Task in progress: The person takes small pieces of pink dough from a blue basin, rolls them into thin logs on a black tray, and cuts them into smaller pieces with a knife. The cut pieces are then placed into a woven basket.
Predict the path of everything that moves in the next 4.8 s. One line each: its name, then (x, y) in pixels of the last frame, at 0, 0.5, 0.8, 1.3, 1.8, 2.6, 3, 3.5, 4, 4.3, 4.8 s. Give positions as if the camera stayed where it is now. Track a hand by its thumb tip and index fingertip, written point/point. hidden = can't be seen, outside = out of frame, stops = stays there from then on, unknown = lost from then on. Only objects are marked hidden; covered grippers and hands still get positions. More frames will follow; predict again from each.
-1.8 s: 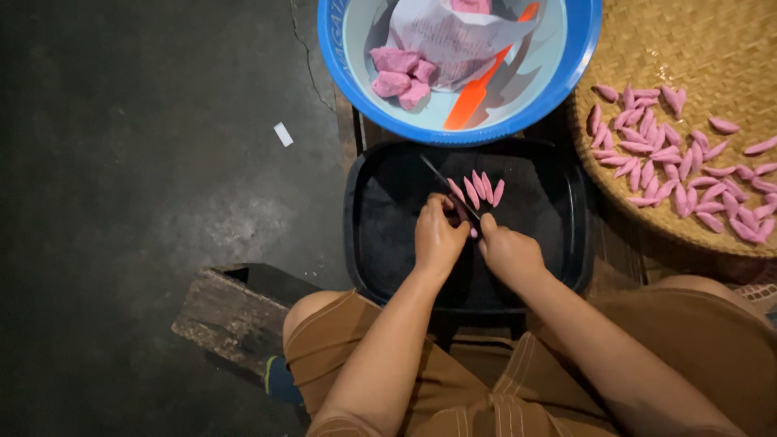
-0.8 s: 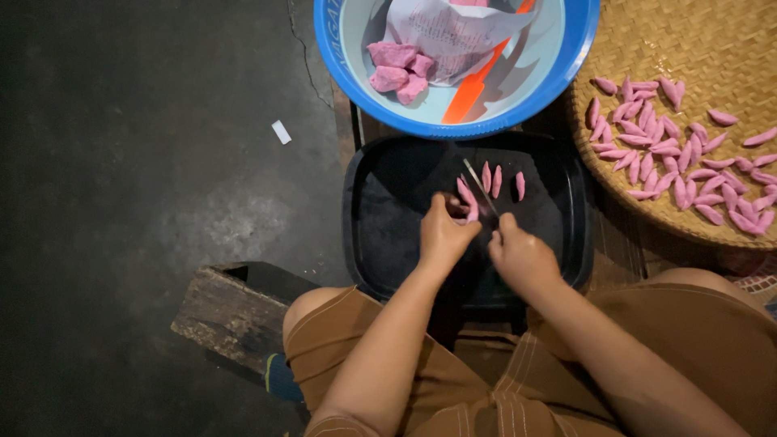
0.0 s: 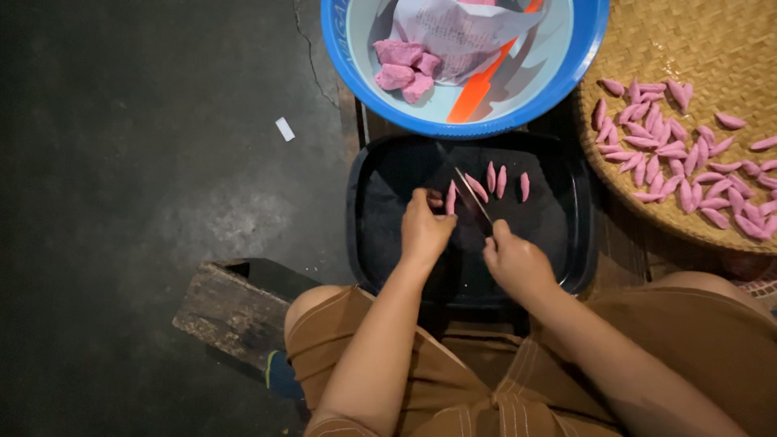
knife with pale green handle: (482, 216) (470, 221) (468, 223) (467, 212) (487, 203) (492, 203) (494, 204) (497, 205) (497, 210) (491, 208) (477, 214)
thin pink dough strip: (450, 200) (455, 214) (454, 217) (450, 216) (451, 200) (449, 195) (450, 200) (451, 205) (459, 220) (456, 216) (452, 201)
left hand: (454, 217)/(435, 197) (451, 212)/(441, 203) (450, 211)/(441, 205) (458, 218)/(437, 205) (455, 206)/(436, 199) (482, 222)/(437, 178) (483, 228)/(436, 184) (477, 227)/(434, 187) (441, 216)/(435, 206) (461, 220)/(450, 214) (451, 207)/(442, 202)
right hand: (486, 241)/(498, 239) (481, 249)/(487, 244) (483, 252)/(487, 243) (476, 239)/(484, 232) (491, 231)/(502, 227) (492, 232)/(504, 227) (494, 233)/(506, 226) (496, 230)/(507, 224) (497, 232)/(509, 225) (493, 234)/(505, 228) (482, 242)/(493, 238)

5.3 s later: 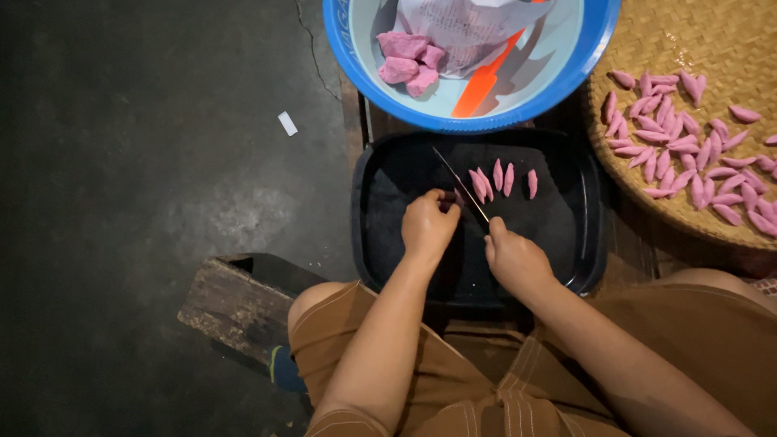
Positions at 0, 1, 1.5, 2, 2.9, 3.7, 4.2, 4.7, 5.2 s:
knife with pale green handle: (480, 212) (474, 234) (468, 222) stops
thin pink dough strip: (459, 199) (427, 169) (466, 180) hidden hidden hidden hidden hidden hidden
bunch of small pink dough pieces: (500, 181) (500, 181) (498, 182) (489, 182) (478, 198) (662, 127) (691, 136) (690, 123) (684, 129)
left hand: (456, 204)/(451, 199) (432, 171)/(421, 163) (469, 190)/(465, 172) (479, 204)/(479, 184) (474, 206)/(477, 186) (642, 137)/(644, 127) (665, 113)/(668, 120) (672, 112)/(664, 105) (658, 105)/(650, 101)
right hand: (487, 240)/(499, 237) (477, 253)/(479, 221) (518, 191)/(526, 164) (498, 191)/(494, 164) (480, 212)/(481, 187) (672, 125)/(672, 110) (744, 122)/(745, 113) (719, 119)/(724, 113) (718, 127)/(729, 119)

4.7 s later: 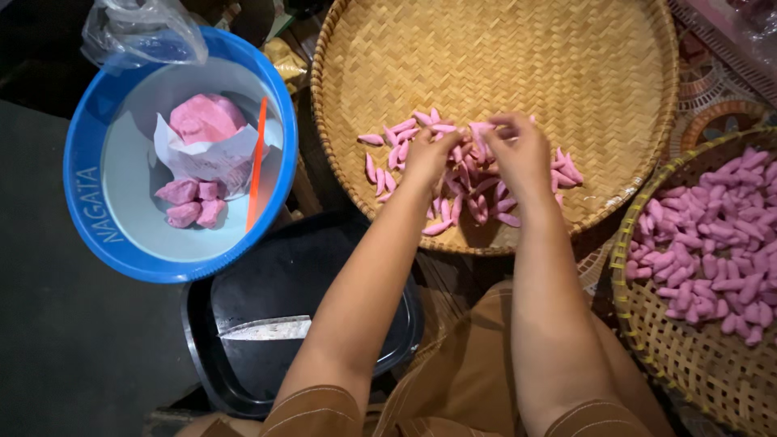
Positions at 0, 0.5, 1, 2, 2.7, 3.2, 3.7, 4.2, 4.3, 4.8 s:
bunch of small pink dough pieces: (467, 143) (471, 146) (447, 144) (447, 145) (437, 138) (439, 136) (444, 136) (450, 136) (450, 138) (451, 145)
left hand: (459, 132)/(455, 124) (443, 131)/(442, 126) (434, 132)/(439, 117) (443, 149)/(430, 119) (434, 139)/(425, 124) (422, 129)/(413, 117) (440, 142)/(434, 128) (438, 138)/(430, 131) (435, 136)/(428, 125) (426, 142)/(434, 121)
right hand: (481, 135)/(487, 125) (498, 134)/(506, 121) (463, 139)/(465, 128) (456, 151)/(455, 133) (444, 147)/(447, 135) (456, 137)/(455, 131) (462, 136)/(459, 128) (473, 133)/(471, 126) (468, 142)/(467, 135) (468, 162)/(471, 153)

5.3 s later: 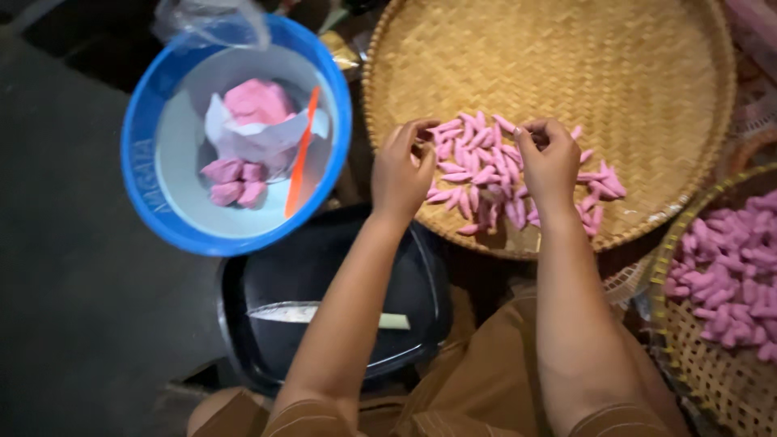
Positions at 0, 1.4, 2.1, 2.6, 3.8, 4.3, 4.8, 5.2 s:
knife with pale green handle: (313, 313) (313, 313) (313, 313) (313, 313) (407, 252) (361, 294) stops
pink dough piece: (226, 193) (206, 189) (261, 248) (325, 287) (326, 288) (335, 303) (343, 303) (351, 292)
pink dough lump: (251, 194) (224, 190) (247, 271) (378, 274) (334, 304) stops
left hand: (428, 145)/(435, 123) (240, 178)/(237, 179) (253, 241)/(265, 226) (319, 286)/(322, 273) (333, 290)/(327, 275) (341, 303)/(327, 283) (349, 304)/(339, 287) (348, 302)/(343, 287)
right hand: (519, 128)/(525, 131) (288, 233)/(303, 226) (290, 249)/(285, 221) (405, 240)/(418, 228) (452, 245)/(450, 221) (368, 285)/(359, 265) (363, 306)/(350, 282) (372, 292)/(363, 266)

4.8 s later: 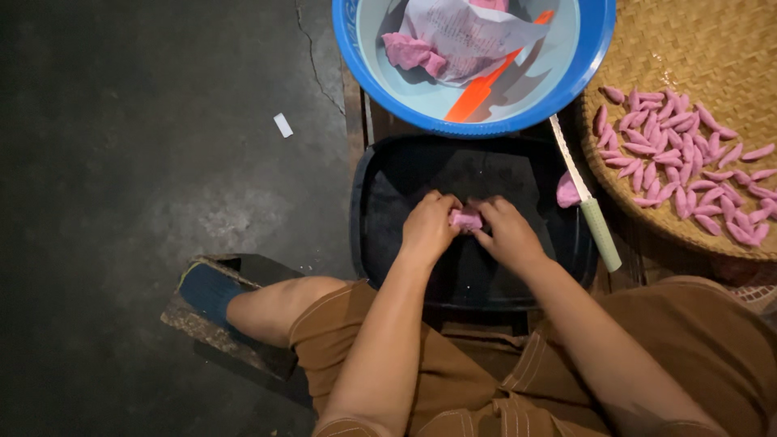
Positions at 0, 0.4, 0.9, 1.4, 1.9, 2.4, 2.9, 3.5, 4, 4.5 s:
pink dough piece: (466, 220) (485, 212) (481, 219) (477, 220) (481, 244) (481, 234) (484, 219) (489, 214) (492, 226) (497, 256)
left hand: (460, 225)/(459, 205) (469, 221)/(472, 205) (449, 236)/(435, 176) (455, 238)/(438, 172) stops
right hand: (474, 232)/(473, 205) (492, 220)/(493, 194) (439, 204)/(462, 152) (450, 194)/(467, 153) (461, 249)/(469, 206) (459, 234)/(473, 187) (451, 190)/(481, 144) (453, 181)/(485, 134) (450, 213)/(474, 162) (465, 282)/(476, 228)

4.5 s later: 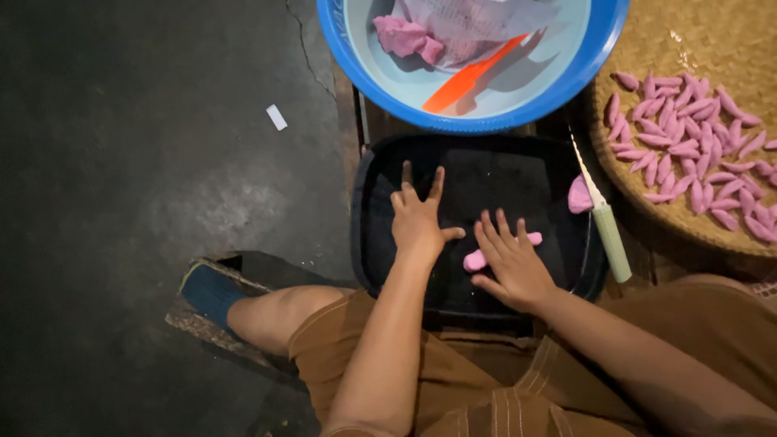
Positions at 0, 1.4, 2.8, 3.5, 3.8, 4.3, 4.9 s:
pink dough piece: (501, 250) (483, 224) (484, 211) (523, 197) (528, 192) (532, 212) (510, 197)
left hand: (458, 237)/(439, 167) (472, 226)/(449, 219) (455, 228)/(445, 211) (453, 214)/(454, 201) (450, 221)/(450, 206) (453, 221)/(454, 206) (485, 219)/(484, 202)
right hand: (470, 279)/(478, 222) (450, 225)/(476, 173) (514, 186)/(498, 156) (527, 190)/(548, 169) (475, 184)/(510, 132) (451, 231)/(475, 171) (535, 202)/(524, 178)

